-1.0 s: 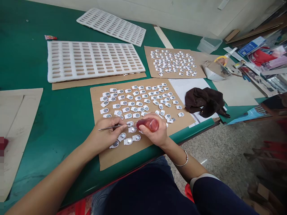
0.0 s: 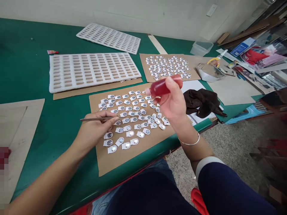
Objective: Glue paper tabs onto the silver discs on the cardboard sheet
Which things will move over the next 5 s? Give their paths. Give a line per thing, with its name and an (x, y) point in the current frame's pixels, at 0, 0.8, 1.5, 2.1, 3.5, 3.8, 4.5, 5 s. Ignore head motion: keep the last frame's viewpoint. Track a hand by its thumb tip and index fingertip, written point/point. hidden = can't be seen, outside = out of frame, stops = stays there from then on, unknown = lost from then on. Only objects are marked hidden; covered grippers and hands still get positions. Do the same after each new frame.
red squeeze bottle: (164, 87) (139, 95) (129, 106) (127, 108) (128, 106) (128, 105) stops
metal tweezers: (99, 119) (116, 134) (127, 145) (129, 145) (129, 146) (129, 146) (128, 145) (120, 136)
left hand: (122, 119)/(119, 118) (122, 129)/(126, 125) (124, 132)/(130, 135) (126, 131)/(129, 135) (125, 132)/(129, 136) (125, 132)/(129, 136) (126, 132)/(130, 135) (124, 128)/(127, 131)
right hand: (165, 77)/(156, 83) (130, 93)/(134, 92) (116, 112)/(123, 107) (114, 114)/(121, 109) (115, 111)/(122, 106) (116, 110)/(123, 104) stops

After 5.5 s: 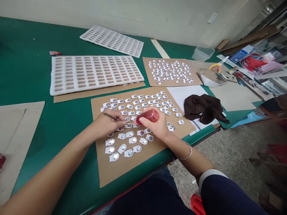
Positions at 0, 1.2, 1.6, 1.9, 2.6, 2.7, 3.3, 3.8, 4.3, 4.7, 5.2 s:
red squeeze bottle: (148, 117) (143, 121) (143, 121) (144, 120) (145, 120) (145, 120) (146, 119) (146, 119) (146, 119) (146, 119) (161, 109)
metal tweezers: (115, 118) (113, 120) (113, 119) (113, 119) (113, 120) (113, 120) (113, 119) (113, 120) (113, 120) (113, 120) (95, 112)
left hand: (129, 124)/(125, 124) (127, 125)/(124, 125) (128, 124)/(125, 125) (128, 124)/(125, 125) (127, 124)/(125, 125) (127, 125)/(125, 125) (128, 125)/(125, 125) (128, 125)/(125, 125) (128, 125)/(124, 125) (128, 125)/(124, 125) (112, 115)/(107, 119)
right hand: (139, 119)/(143, 114) (134, 125)/(139, 120) (134, 125)/(138, 120) (135, 124)/(140, 119) (136, 122)/(141, 119) (136, 122)/(141, 119) (137, 122)/(142, 118) (137, 121)/(142, 117) (137, 120)/(142, 117) (137, 121)/(142, 117) (162, 103)/(159, 105)

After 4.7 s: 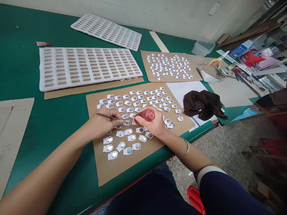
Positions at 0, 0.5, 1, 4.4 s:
red squeeze bottle: (145, 116) (161, 106) (166, 110) hidden
metal tweezers: (110, 118) (90, 110) (86, 127) (82, 133)
left hand: (126, 122)/(122, 123) (109, 113)/(103, 116) (77, 136)/(74, 136) outside
right hand: (136, 118)/(140, 114) (162, 99)/(158, 101) (165, 103)/(163, 105) unknown

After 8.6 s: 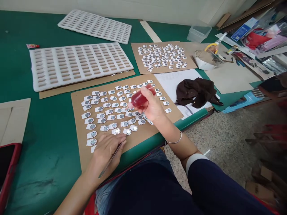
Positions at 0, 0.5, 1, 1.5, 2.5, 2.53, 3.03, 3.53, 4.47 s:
red squeeze bottle: (142, 97) (140, 102) (132, 114) (128, 117) (129, 117) (129, 117) (129, 117) (130, 117) (129, 122)
metal tweezers: (111, 159) (112, 158) (128, 165) (130, 165) (129, 165) (129, 165) (113, 157) (106, 135) (110, 124)
left hand: (124, 141)/(127, 140) (125, 140)/(128, 138) (125, 147)/(131, 143) (127, 147)/(133, 143) (126, 146)/(133, 143) (126, 146)/(133, 143) (123, 141)/(127, 141) (125, 134)/(125, 136) (127, 133)/(122, 132)
right hand: (141, 87)/(136, 93) (135, 93)/(135, 99) (118, 121)/(128, 117) (114, 126)/(124, 121) (114, 124)/(125, 121) (114, 124)/(125, 121) (115, 125)/(124, 121) (116, 125)/(124, 119) (117, 132)/(126, 123)

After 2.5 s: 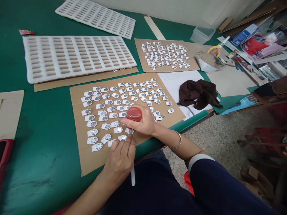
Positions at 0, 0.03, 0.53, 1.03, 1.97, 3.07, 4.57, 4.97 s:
red squeeze bottle: (134, 115) (134, 115) (134, 116) (135, 116) (135, 121) (147, 124) (146, 129) (146, 130)
metal tweezers: (133, 165) (132, 165) (116, 156) (109, 134) (113, 123) (111, 125) stops
left hand: (129, 146)/(136, 143) (129, 146)/(136, 143) (126, 141)/(130, 140) (129, 133)/(128, 135) (130, 132)/(125, 131) stops
right hand: (119, 123)/(129, 120) (119, 123)/(129, 120) (120, 123)/(129, 120) (121, 123)/(129, 118) (122, 131)/(130, 122) (134, 127)/(141, 123) (135, 133)/(140, 127) (135, 134)/(140, 128)

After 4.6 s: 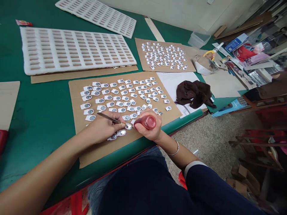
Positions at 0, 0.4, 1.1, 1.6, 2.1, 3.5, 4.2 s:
red squeeze bottle: (146, 122) (146, 123) (145, 123) (145, 123) (144, 124) (168, 89) (143, 95)
metal tweezers: (112, 119) (112, 119) (111, 119) (112, 119) (111, 118) (101, 117) (114, 133)
left hand: (128, 125)/(124, 127) (128, 125)/(124, 127) (127, 125)/(124, 126) (128, 125)/(124, 126) (127, 126)/(124, 126) (123, 118)/(121, 117) (123, 122)/(126, 124)
right hand: (134, 125)/(140, 120) (135, 126)/(140, 121) (135, 127)/(140, 121) (134, 127)/(139, 122) (134, 128)/(138, 122) (172, 79)/(162, 88) (133, 93)/(137, 95)

